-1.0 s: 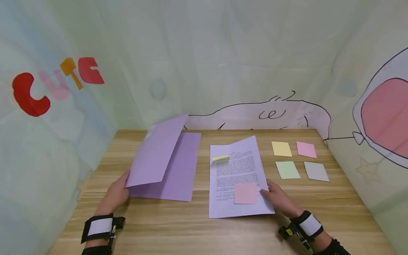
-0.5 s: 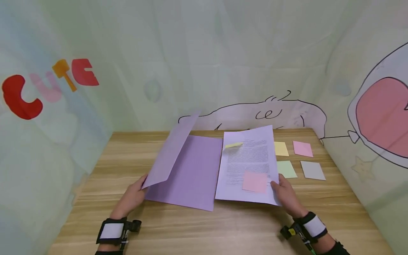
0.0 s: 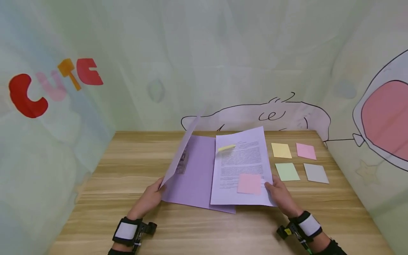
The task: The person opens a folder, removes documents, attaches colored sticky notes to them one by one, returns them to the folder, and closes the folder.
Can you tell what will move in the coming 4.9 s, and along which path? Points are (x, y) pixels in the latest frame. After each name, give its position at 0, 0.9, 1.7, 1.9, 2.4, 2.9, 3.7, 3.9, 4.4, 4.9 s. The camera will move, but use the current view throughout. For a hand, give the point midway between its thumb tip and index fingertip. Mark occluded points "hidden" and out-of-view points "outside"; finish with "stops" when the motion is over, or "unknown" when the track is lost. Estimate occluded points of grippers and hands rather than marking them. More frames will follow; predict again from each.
printed documents with sticky notes: (242, 169) (233, 170) (236, 169) (236, 168) (238, 168) (235, 170) (232, 172) stops
left hand: (160, 179) (177, 194) (181, 193) (181, 193) (180, 193) (180, 194) (180, 198) (180, 198) (175, 172) (185, 179)
right hand: (257, 175) (247, 175) (252, 175) (253, 175) (255, 175) (251, 176) (246, 179) (241, 181) (237, 185) (237, 186)

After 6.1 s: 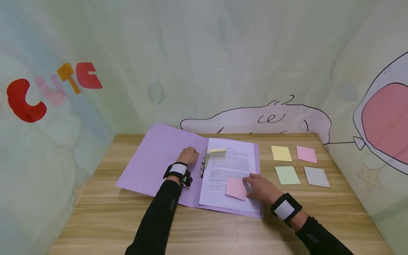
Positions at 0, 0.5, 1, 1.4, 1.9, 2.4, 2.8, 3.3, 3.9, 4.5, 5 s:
purple folder: (196, 170) (198, 167) (196, 168) (195, 171) (195, 172) (195, 174) (195, 178) (197, 173) (197, 174) (198, 172) (198, 170)
left hand: (189, 155) (200, 148) (199, 152) (197, 160) (194, 163) (193, 170) (193, 175) (192, 179) (191, 178) (193, 173) (197, 185)

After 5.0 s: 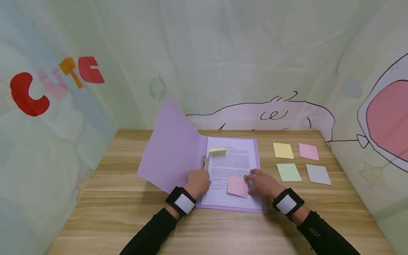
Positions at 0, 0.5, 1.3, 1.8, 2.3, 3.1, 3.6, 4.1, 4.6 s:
purple folder: (200, 166) (198, 167) (202, 165) (230, 161) (232, 164) (233, 169) stops
left hand: (199, 181) (202, 210) (186, 183) (204, 184) (207, 186) (214, 193) (215, 195) (212, 184) (186, 130)

